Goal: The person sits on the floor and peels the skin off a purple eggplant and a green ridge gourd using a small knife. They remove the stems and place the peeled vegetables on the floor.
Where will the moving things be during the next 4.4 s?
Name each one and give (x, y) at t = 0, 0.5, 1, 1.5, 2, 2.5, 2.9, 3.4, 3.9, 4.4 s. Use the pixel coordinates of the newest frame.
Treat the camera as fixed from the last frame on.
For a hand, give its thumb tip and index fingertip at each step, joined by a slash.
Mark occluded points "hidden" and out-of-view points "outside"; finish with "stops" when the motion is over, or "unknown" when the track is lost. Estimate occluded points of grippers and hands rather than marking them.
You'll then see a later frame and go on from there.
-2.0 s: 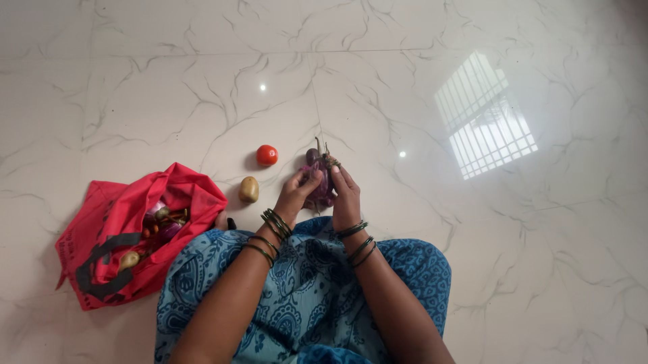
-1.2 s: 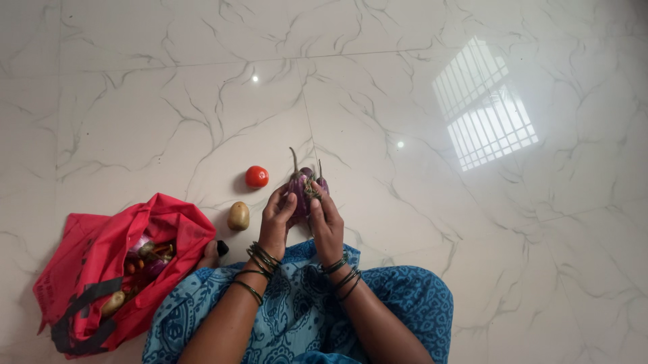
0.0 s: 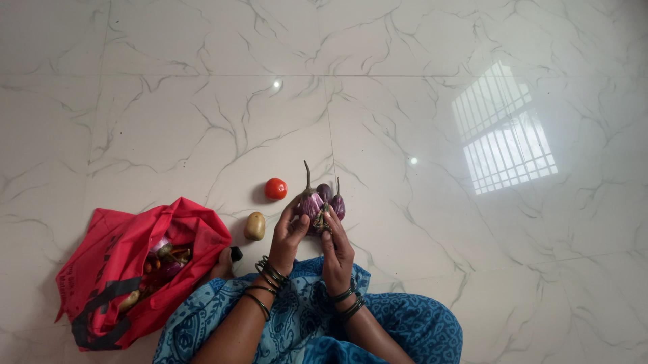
striped purple eggplant with long stem: (310, 207) (322, 220) (316, 214) (296, 207) (315, 228) (313, 241) (309, 236) (322, 242) (320, 242) (314, 239)
small crumpled greenish wad: (322, 218) (333, 219) (327, 217) (307, 221) (326, 227) (326, 241) (320, 247) (333, 243) (332, 242) (328, 240)
left hand: (308, 217)/(307, 197) (316, 221)/(317, 204) (317, 220)/(314, 203) (293, 209)/(292, 199) (318, 231)/(313, 221) (319, 244)/(309, 232) (310, 237)/(305, 225) (323, 245)/(320, 229) (325, 249)/(322, 232) (313, 236)/(314, 231)
right hand: (327, 233)/(327, 214) (337, 230)/(336, 212) (330, 232)/(330, 214) (311, 236)/(311, 218) (326, 242)/(329, 222) (330, 251)/(328, 233) (324, 260)/(325, 240) (336, 252)/(335, 235) (335, 251)/(333, 235) (329, 253)/(331, 236)

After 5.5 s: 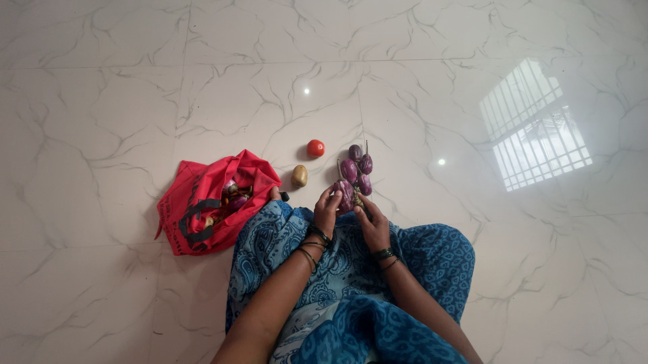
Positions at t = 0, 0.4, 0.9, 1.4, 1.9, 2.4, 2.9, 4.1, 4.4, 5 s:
striped purple eggplant with long stem: (343, 194) (359, 204) (350, 194) (346, 193) (339, 191) (349, 196) (355, 203) (348, 195) (349, 196) (345, 191)
small crumpled greenish wad: (356, 199) (369, 194) (361, 195) (358, 199) (353, 196) (361, 194) (363, 191) (357, 193) stops
left hand: (338, 191)/(339, 184) (357, 201)/(355, 193) (355, 196)/(349, 187) (352, 196)/(351, 188) (340, 191)/(337, 184) (347, 194)/(344, 183) (357, 201)/(354, 191) (357, 200)/(343, 188) (357, 201)/(344, 188) (346, 194)/(339, 182)
right hand: (356, 208)/(359, 194) (373, 200)/(367, 191) (366, 202)/(363, 191) (363, 207)/(361, 194) (358, 207)/(359, 194) (365, 201)/(362, 190) (368, 199)/(366, 187) (362, 202)/(361, 191) stops

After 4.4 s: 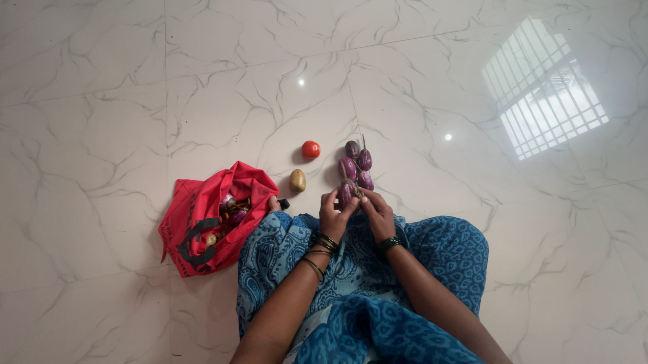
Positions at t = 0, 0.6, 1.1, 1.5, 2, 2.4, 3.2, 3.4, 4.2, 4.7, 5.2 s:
striped purple eggplant with long stem: (347, 194) (343, 190) (339, 192) (354, 203) (336, 194) (334, 190) (341, 192) (331, 193) (344, 198) (337, 194) (343, 189)
small crumpled greenish wad: (359, 192) (355, 192) (350, 195) (363, 193) (345, 194) (346, 194) (352, 190) (343, 198) (355, 192) (350, 194) (354, 186)
left hand: (356, 199)/(342, 187) (345, 193)/(336, 181) (338, 192)/(335, 182) (353, 197)/(352, 191) (330, 188)/(339, 188) (332, 189)/(335, 184) (342, 193)/(334, 182) (334, 189)/(332, 184) (347, 195)/(343, 187) (335, 190)/(334, 182) (342, 189)/(341, 181)
right hand: (363, 199)/(360, 189) (362, 198)/(359, 190) (356, 200)/(354, 189) (366, 194)/(363, 187) (349, 204)/(347, 191) (352, 202)/(349, 190) (357, 197)/(355, 187) (351, 204)/(349, 193) (360, 198)/(357, 191) (353, 202)/(352, 190) (360, 192)/(355, 182)

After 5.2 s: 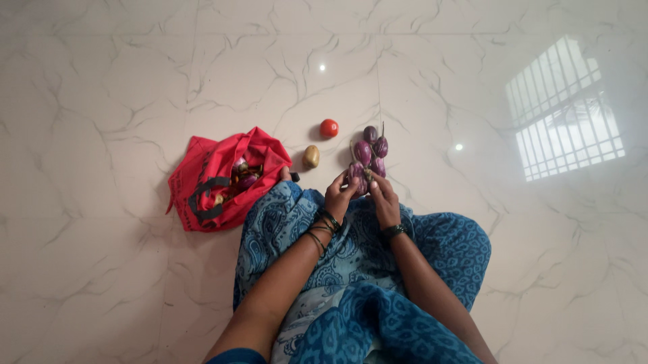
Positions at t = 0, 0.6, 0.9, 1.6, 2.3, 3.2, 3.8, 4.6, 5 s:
left hand: (356, 177)/(356, 169) (354, 176)/(353, 170) (359, 179)/(360, 174) (357, 177)/(358, 177) (355, 177)/(356, 178) (361, 183)/(356, 177) (360, 179)/(358, 175) (368, 184)/(366, 179) (350, 176)/(351, 172)

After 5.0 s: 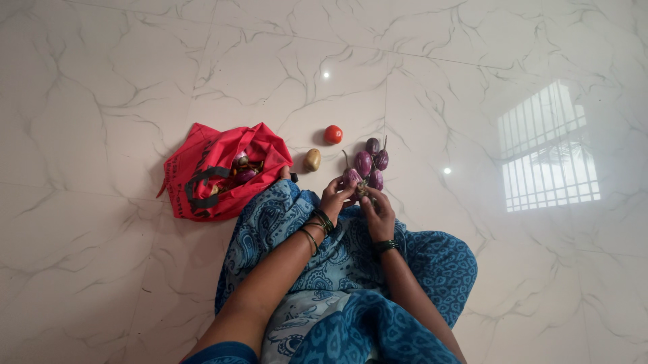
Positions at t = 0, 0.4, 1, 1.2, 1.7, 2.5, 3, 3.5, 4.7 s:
striped purple eggplant with long stem: (352, 182) (356, 187) (364, 198) (353, 186) (364, 198) (363, 195) (360, 191) (351, 180) (356, 187)
left hand: (354, 182)/(354, 178) (354, 186)/(356, 181) (365, 193)/(365, 191) (351, 183)/(352, 178) (363, 190)/(364, 185) (362, 188)/(363, 186) (359, 184)/(361, 184) (347, 178)/(351, 174) (355, 183)/(359, 177)
right hand: (366, 199)/(368, 188) (367, 198)/(369, 187) (379, 194)/(376, 186) (367, 198)/(369, 186) (381, 193)/(378, 185) (376, 193)/(374, 185) stops

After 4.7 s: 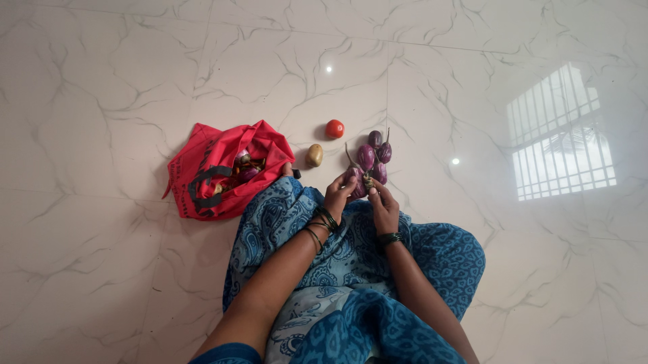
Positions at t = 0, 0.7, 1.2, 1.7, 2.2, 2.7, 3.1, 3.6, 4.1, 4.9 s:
striped purple eggplant with long stem: (355, 182) (344, 175) (355, 183) (363, 191) (361, 185) (347, 175) (362, 183) (375, 181) (392, 166) (393, 169)
small crumpled greenish wad: (368, 182) (356, 185) (365, 181) (372, 182) (373, 181) (358, 187) (373, 179) (386, 188) (397, 159) (400, 164)
left hand: (354, 178)/(358, 172) (347, 173)/(347, 167) (358, 180)/(357, 174) (367, 188)/(368, 181) (361, 181)/(359, 174) (349, 173)/(346, 169) (360, 182)/(362, 176) (363, 180)/(364, 171) (363, 186)/(363, 183) (366, 192)/(367, 188)
right hand: (372, 191)/(371, 181) (362, 194)/(361, 183) (369, 190)/(368, 180) (377, 187)/(375, 179) (376, 188)/(373, 179) (365, 192)/(364, 183) (374, 188)/(373, 179) (366, 189)/(379, 176) (386, 175)/(398, 155) (390, 181)/(400, 161)

